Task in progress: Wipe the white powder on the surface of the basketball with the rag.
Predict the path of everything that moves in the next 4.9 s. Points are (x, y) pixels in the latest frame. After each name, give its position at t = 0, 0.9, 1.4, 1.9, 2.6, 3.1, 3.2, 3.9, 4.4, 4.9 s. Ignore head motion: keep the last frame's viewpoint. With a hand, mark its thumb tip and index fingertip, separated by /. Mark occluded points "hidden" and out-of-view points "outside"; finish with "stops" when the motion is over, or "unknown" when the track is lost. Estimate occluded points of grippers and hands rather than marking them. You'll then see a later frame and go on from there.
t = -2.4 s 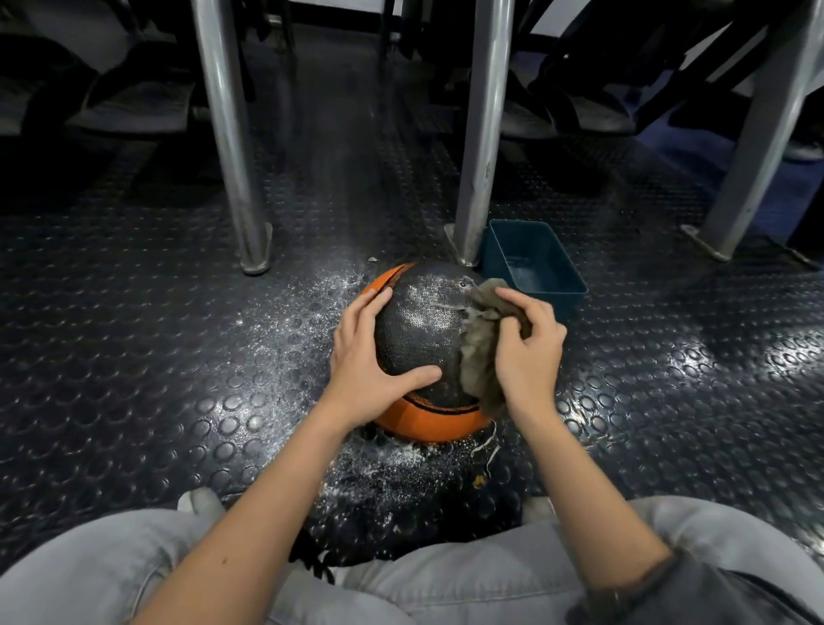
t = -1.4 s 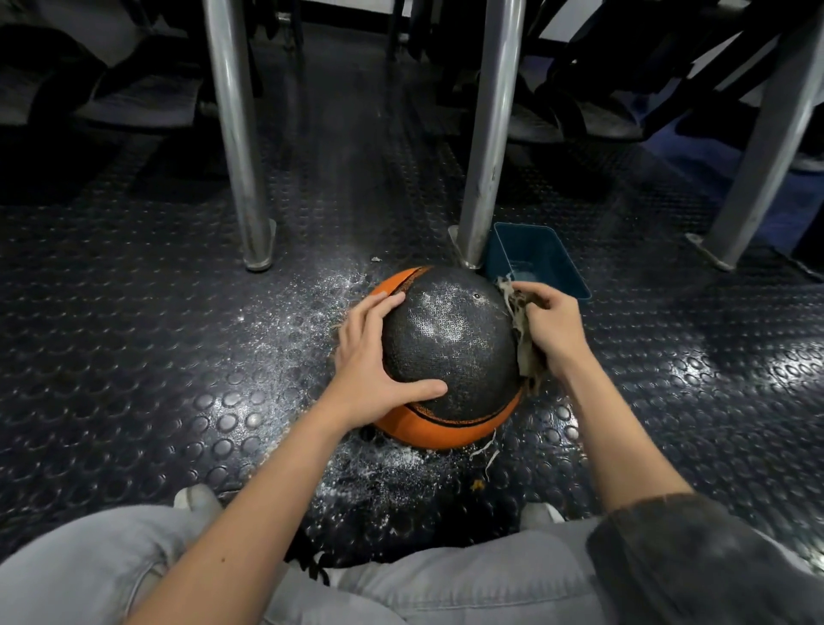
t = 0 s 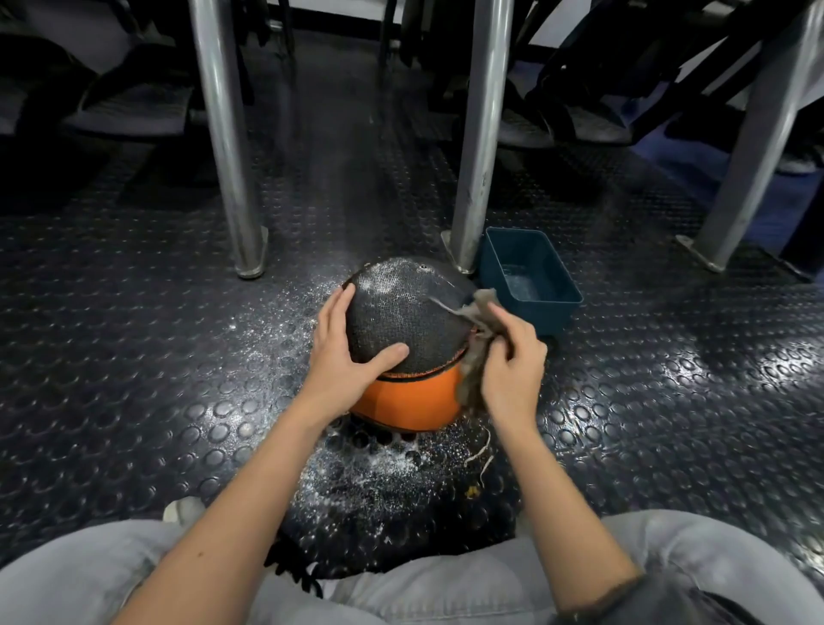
orange and black ball: (409, 341) (413, 346) (417, 349) (426, 358) (427, 374) (435, 400) (436, 407) (430, 424) (439, 404) (438, 388)
olive-gray rag: (476, 348) (467, 335) (483, 349) (506, 367) (509, 388) (515, 423) (513, 440) (520, 472) (526, 452) (529, 411)
left hand: (411, 344)/(355, 279) (421, 354)/(366, 281) (429, 360)/(375, 283) (392, 327)/(375, 309) (378, 341)/(354, 320) (396, 374)/(357, 349) (398, 385)/(357, 356) (362, 346)/(344, 344) (376, 334)/(365, 333) (383, 329)/(364, 316)
right hand: (501, 339)/(489, 303) (486, 332)/(478, 306) (508, 329)/(501, 306) (525, 341)/(516, 321) (531, 366)/(522, 342) (545, 403)/(532, 371) (550, 418)/(537, 383) (554, 449)/(531, 418) (553, 422)/(536, 392) (539, 382)/(531, 358)

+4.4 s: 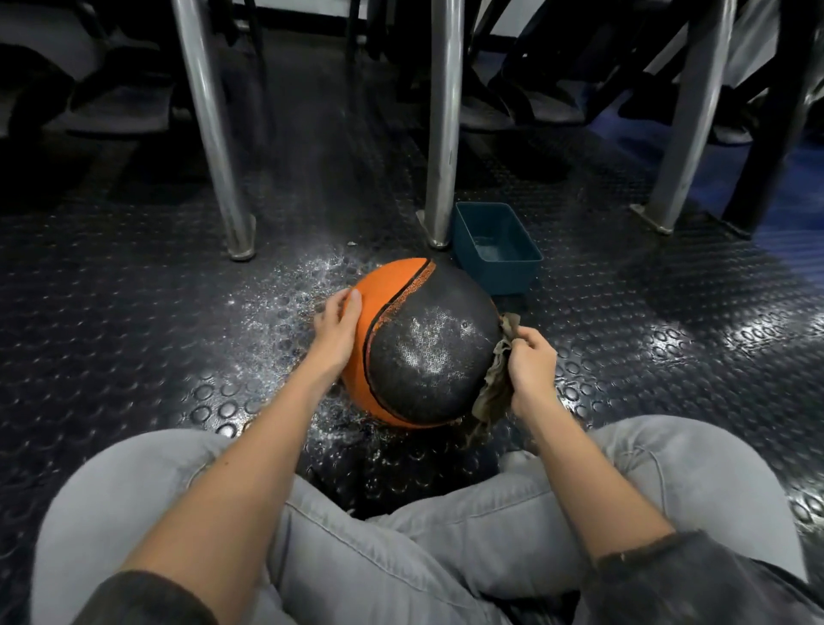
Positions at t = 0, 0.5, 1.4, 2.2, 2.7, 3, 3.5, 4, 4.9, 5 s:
orange and black ball: (420, 341) (418, 329) (401, 343) (425, 341) (417, 330) (421, 329) (417, 333) (419, 330) (412, 333) (411, 334)
olive-gray rag: (496, 378) (497, 345) (455, 346) (483, 315) (451, 316) (481, 313) (468, 316) (500, 267) (457, 319) (427, 319)
left hand: (362, 280)/(353, 288) (368, 274)/(351, 273) (377, 284)/(349, 271) (427, 295)/(398, 251) (446, 350)/(405, 256) (443, 343)/(400, 256) (448, 343)/(397, 256) (444, 334)/(393, 254) (448, 345)/(394, 259) (435, 342)/(388, 259)
right hand: (516, 350)/(501, 328) (503, 319)/(496, 301) (470, 315)/(460, 291) (477, 281)/(460, 265) (460, 293)/(437, 279) (488, 287)/(469, 268) (481, 289)/(462, 270) (523, 248)/(509, 220) (470, 296)/(450, 275) (443, 310)/(418, 295)

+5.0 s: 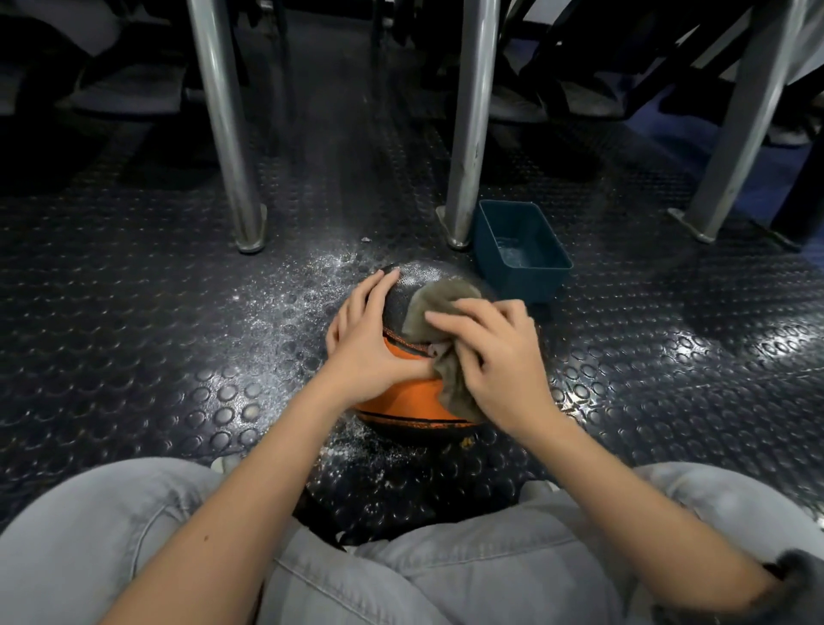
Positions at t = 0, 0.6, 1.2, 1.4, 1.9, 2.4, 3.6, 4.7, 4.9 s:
orange and black ball: (425, 353) (430, 347) (433, 346) (432, 344) (434, 344) (430, 348) (446, 360) (439, 359) (438, 359)
olive-gray rag: (444, 338) (488, 311) (482, 322) (506, 295) (483, 327) (484, 329) (524, 338) (495, 343) (502, 347)
left hand: (452, 367)/(403, 265) (463, 355)/(407, 260) (462, 350)/(408, 258) (461, 349)/(408, 258) (461, 348)/(407, 258) (462, 363)/(407, 261) (449, 350)/(431, 280) (444, 351)/(411, 281) (441, 349)/(408, 280)
right hand: (463, 328)/(435, 310) (520, 290)/(497, 259) (511, 306)/(482, 278) (532, 299)/(506, 262) (508, 311)/(479, 287) (509, 301)/(480, 281) (535, 305)/(507, 285) (518, 307)/(489, 288) (527, 315)/(501, 289)

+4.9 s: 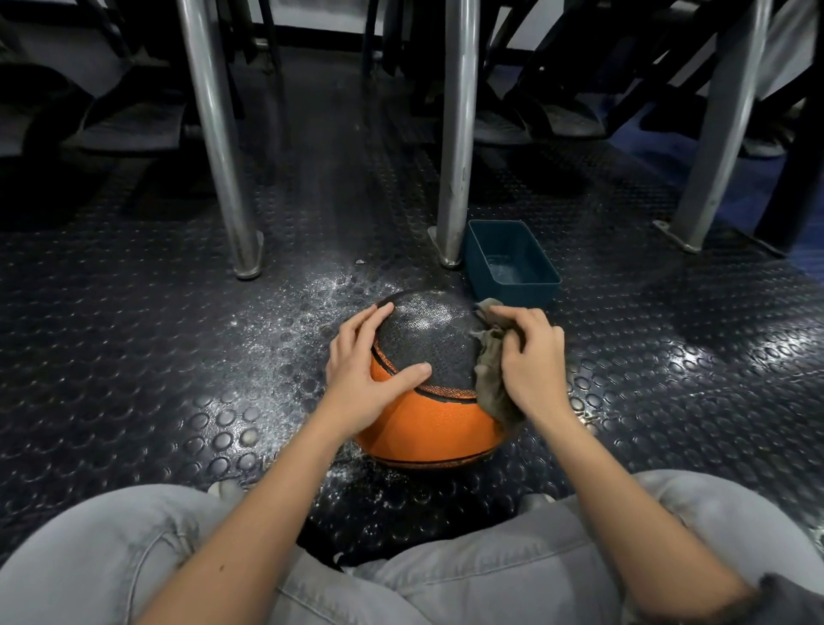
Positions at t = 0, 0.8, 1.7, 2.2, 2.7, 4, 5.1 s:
olive-gray rag: (492, 363) (471, 369) (461, 379) (464, 378) (467, 377) (416, 371) (392, 343)
left hand: (430, 367)/(397, 302) (430, 363)/(398, 298) (419, 354)/(377, 297) (422, 356)/(378, 298) (422, 354)/(382, 296) (413, 350)/(402, 312) (377, 321)/(387, 306)
right hand: (514, 331)/(489, 307) (491, 333)/(468, 313) (483, 350)/(460, 327) (486, 350)/(465, 327) (489, 346)/(466, 320) (484, 314)/(486, 292) (487, 318)/(491, 295)

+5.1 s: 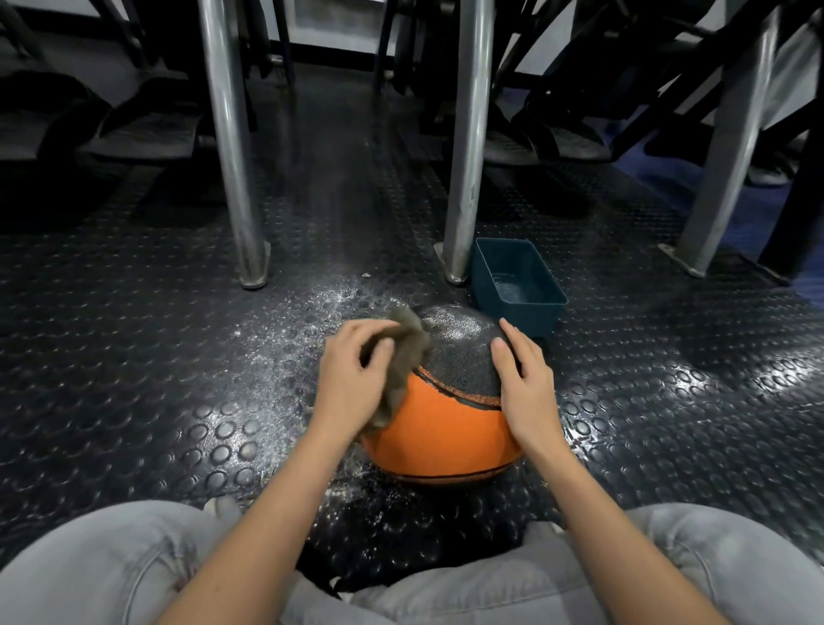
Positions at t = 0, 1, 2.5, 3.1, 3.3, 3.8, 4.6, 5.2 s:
orange and black ball: (440, 393) (437, 403) (466, 400) (435, 412) (441, 412) (430, 421) (440, 415) (431, 412)
olive-gray rag: (399, 361) (367, 356) (391, 393) (370, 355) (377, 376) (402, 375) (412, 390) (378, 367)
left hand: (385, 337)/(395, 323) (352, 335)/(361, 326) (376, 357)/(379, 357) (390, 312)/(398, 314) (399, 340)/(405, 335) (411, 334)/(419, 329) (425, 352)/(434, 338) (387, 326)/(394, 318)
right hand: (496, 338)/(500, 315) (477, 345)/(470, 311) (497, 321)/(481, 304) (462, 336)/(442, 316) (479, 317)/(481, 303) (478, 333)/(454, 321) (480, 328)/(465, 318) (479, 328)/(465, 316)

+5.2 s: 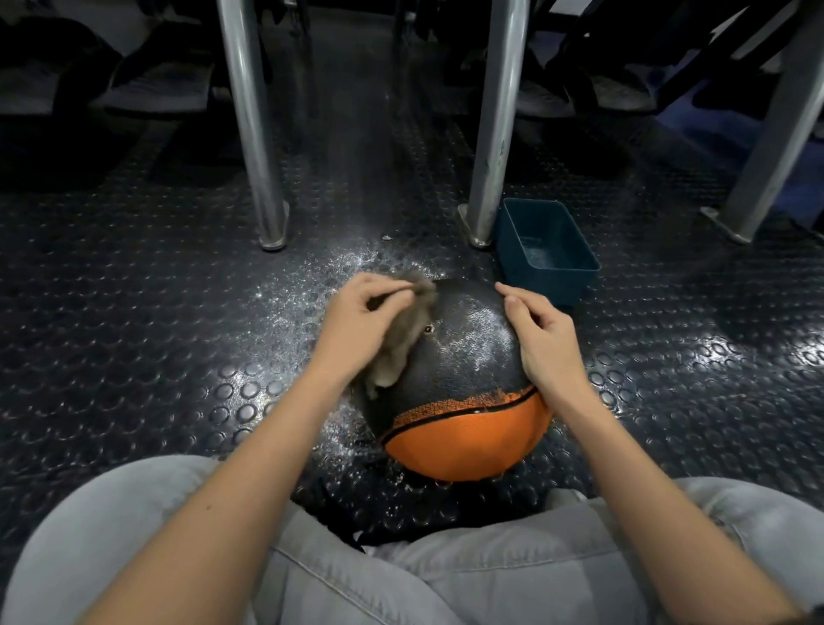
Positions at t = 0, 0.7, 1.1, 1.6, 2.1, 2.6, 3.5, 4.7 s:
olive-gray rag: (402, 332) (421, 361) (398, 344) (400, 350) (381, 349) (378, 354) (389, 334) (435, 379)
left hand: (412, 290)/(419, 281) (440, 322)/(452, 314) (412, 300)/(421, 293) (412, 302)/(422, 298) (393, 292)/(406, 290) (387, 295)/(397, 294) (388, 283)/(398, 284) (450, 311)/(442, 313)
right hand: (509, 294)/(493, 281) (521, 299)/(505, 284) (519, 298)/(506, 283) (523, 300)/(512, 284) (524, 307)/(513, 293) (526, 311)/(517, 294) (510, 294)/(502, 281) (517, 288)/(513, 293)

